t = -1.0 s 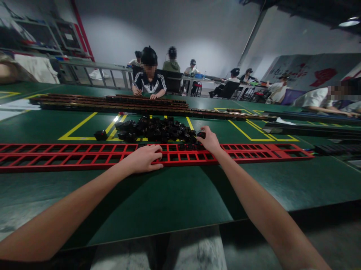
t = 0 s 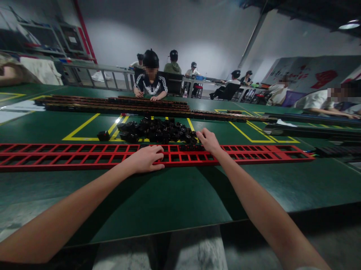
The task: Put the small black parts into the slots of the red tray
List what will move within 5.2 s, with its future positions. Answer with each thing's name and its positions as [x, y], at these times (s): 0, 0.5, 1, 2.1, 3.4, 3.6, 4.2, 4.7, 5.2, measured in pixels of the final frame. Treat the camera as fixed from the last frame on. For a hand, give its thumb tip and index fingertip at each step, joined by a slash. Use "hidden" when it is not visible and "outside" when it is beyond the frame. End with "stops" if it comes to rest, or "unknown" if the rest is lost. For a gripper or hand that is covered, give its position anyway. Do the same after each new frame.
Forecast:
small black plastic part: [197, 142] [184, 151] [184, 154] [184, 154] [182, 153] [183, 154] [185, 154] [179, 156] [179, 156]
right hand: [196, 133]/[200, 138] [176, 154]/[183, 152] [176, 164]/[182, 154] [180, 163]/[183, 154] [182, 156]/[193, 154] [182, 157]/[193, 155] [183, 154]/[192, 152] [203, 139]/[203, 136] [203, 140]/[204, 134]

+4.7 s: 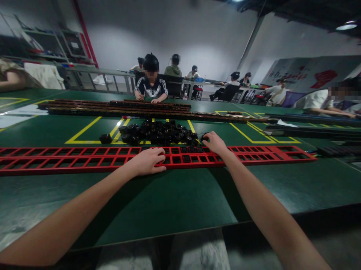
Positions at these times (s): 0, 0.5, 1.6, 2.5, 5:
left hand: [166, 167]/[162, 164] [164, 167]/[161, 164] [158, 166]/[156, 160] [161, 159]/[164, 148] [161, 158]/[162, 152]
right hand: [203, 140]/[204, 138] [204, 141]/[204, 135] [205, 140]/[205, 136] [182, 144]/[179, 139] unknown

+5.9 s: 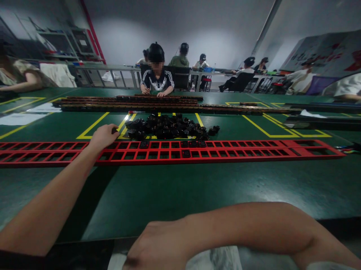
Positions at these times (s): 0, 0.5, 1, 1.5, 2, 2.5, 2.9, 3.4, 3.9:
small black plastic part: [115, 130] [145, 136] [145, 136] [150, 142] [153, 144] stops
left hand: [122, 131]/[118, 130] [153, 141]/[150, 130] [150, 141]/[148, 128] [146, 145]/[157, 141] [154, 147]/[161, 141] [156, 147]/[161, 139] [156, 147]/[160, 139] [155, 144]/[157, 141] [155, 145]/[157, 141]

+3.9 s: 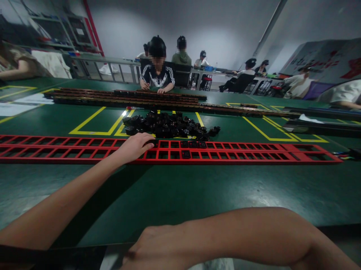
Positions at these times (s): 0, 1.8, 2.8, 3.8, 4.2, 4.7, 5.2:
small black plastic part: hidden [130, 132] [144, 137] [150, 143] [152, 146] [160, 152] [162, 153]
left hand: [154, 143]/[155, 139] [135, 134]/[132, 131] [147, 140]/[148, 134] [152, 147]/[157, 137] [155, 151]/[156, 140] [161, 157]/[166, 147] [162, 157]/[169, 147]

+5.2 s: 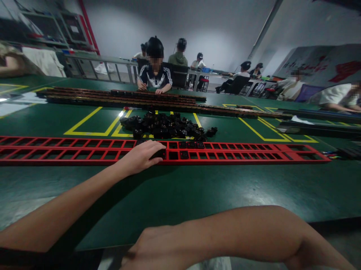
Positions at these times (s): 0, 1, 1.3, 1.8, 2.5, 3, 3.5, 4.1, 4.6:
left hand: [161, 157]/[167, 148] [161, 156]/[165, 154] [162, 157]/[165, 155] [162, 157]/[165, 156] [162, 157]/[165, 156] [163, 160]/[165, 153] [164, 161]/[164, 151] [157, 161]/[162, 151] [163, 164]/[164, 154]

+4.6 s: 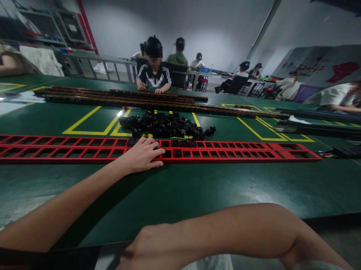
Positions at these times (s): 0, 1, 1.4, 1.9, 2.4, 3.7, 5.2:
right hand: outside outside outside outside [196, 134]/[193, 137] [199, 136]/[197, 137] [200, 140]/[196, 136]

